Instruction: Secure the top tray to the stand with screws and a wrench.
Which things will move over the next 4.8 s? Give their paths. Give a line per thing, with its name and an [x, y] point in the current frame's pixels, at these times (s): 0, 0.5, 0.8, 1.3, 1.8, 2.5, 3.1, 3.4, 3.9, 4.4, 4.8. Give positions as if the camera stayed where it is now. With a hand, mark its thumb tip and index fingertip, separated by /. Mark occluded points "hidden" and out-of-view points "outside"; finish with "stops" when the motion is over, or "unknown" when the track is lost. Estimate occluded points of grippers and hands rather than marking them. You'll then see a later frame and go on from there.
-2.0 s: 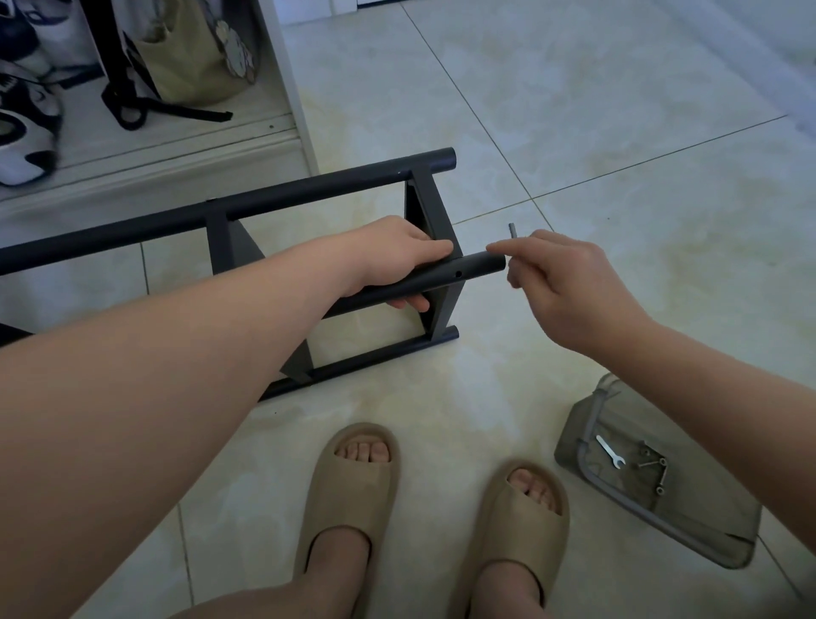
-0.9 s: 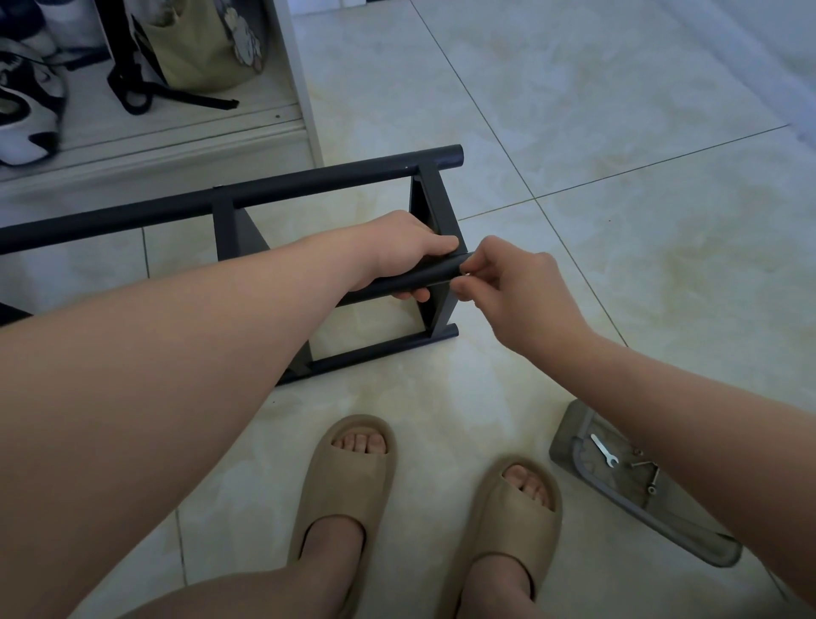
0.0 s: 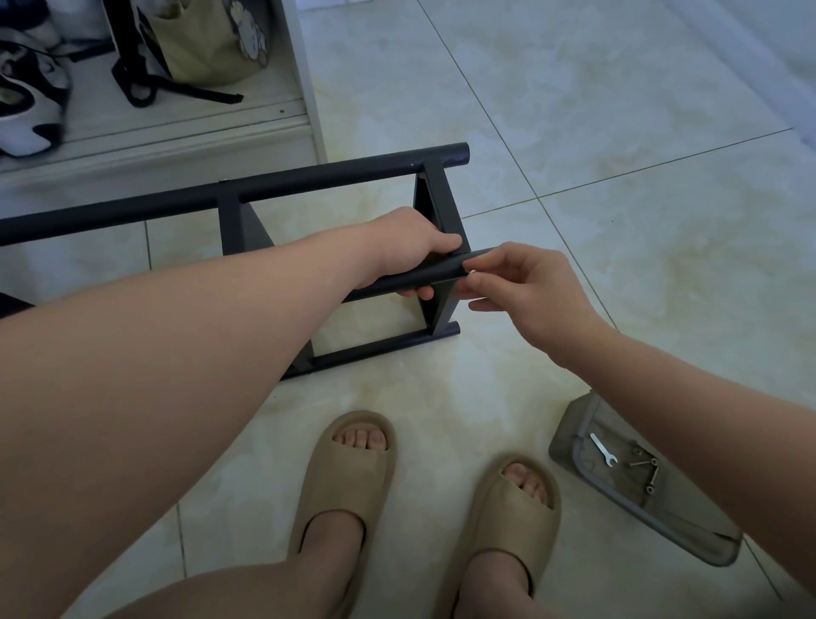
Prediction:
black three-tier stand: [245, 236] [245, 237] [246, 236] [257, 264] [257, 264] [257, 264] [257, 264] [257, 264] [274, 251] [281, 261] [276, 331]
silver screw: [467, 272] [465, 271] [466, 270] [468, 269] [468, 269] [468, 269] [468, 269] [468, 269] [468, 269] [478, 312] [470, 529]
small metal nut: hidden hidden hidden hidden hidden hidden [659, 356] [571, 299] hidden hidden hidden
left hand: [459, 238]/[451, 265] [457, 242]/[448, 264] [459, 241]/[444, 260] [558, 336]/[546, 326] [588, 442]/[570, 420] [569, 447]/[569, 440] [580, 339]/[585, 370] [522, 261]/[563, 316] [407, 238]/[403, 260] [393, 325]/[355, 322] [374, 525]/[339, 485]
right hand: [474, 281]/[470, 274] [473, 273]/[480, 275] [469, 264]/[489, 270] [597, 384]/[602, 322] [635, 450]/[626, 415] [564, 448]/[560, 433] [665, 366]/[659, 353] [588, 297]/[567, 285] [479, 263]/[483, 225] [478, 315]/[492, 301] [464, 530]/[499, 511]

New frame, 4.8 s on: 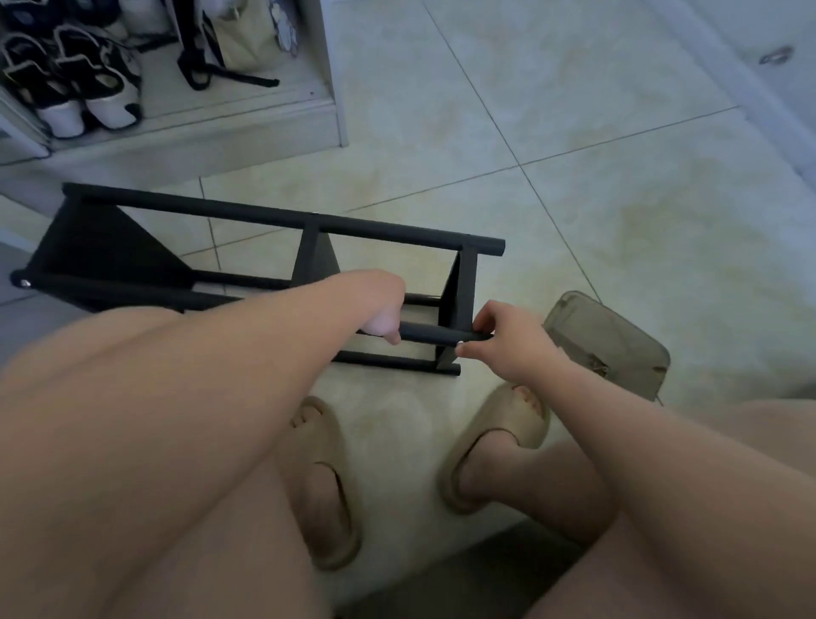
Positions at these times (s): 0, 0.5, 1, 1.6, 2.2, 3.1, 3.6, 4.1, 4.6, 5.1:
black three-tier stand: [310, 271] [307, 322] [309, 328] [309, 308] [308, 316] stops
silver screw: [460, 343] [428, 493] hidden hidden hidden hidden hidden hidden hidden hidden
left hand: [403, 336]/[380, 323] [367, 467]/[357, 440] [365, 482]/[349, 458] [408, 408]/[443, 405] [440, 401]/[437, 413] [422, 452]/[430, 454] [428, 462]/[434, 468] [428, 462]/[431, 469] [427, 463]/[430, 470] [424, 466]/[425, 473]
right hand: [457, 347]/[477, 333] [422, 492]/[456, 486] [419, 516]/[468, 385] [418, 514]/[473, 380] [418, 512]/[472, 380] [416, 501]/[477, 373] [413, 507]/[475, 374] [412, 506]/[473, 373] [409, 511]/[471, 377] [406, 512]/[469, 378]

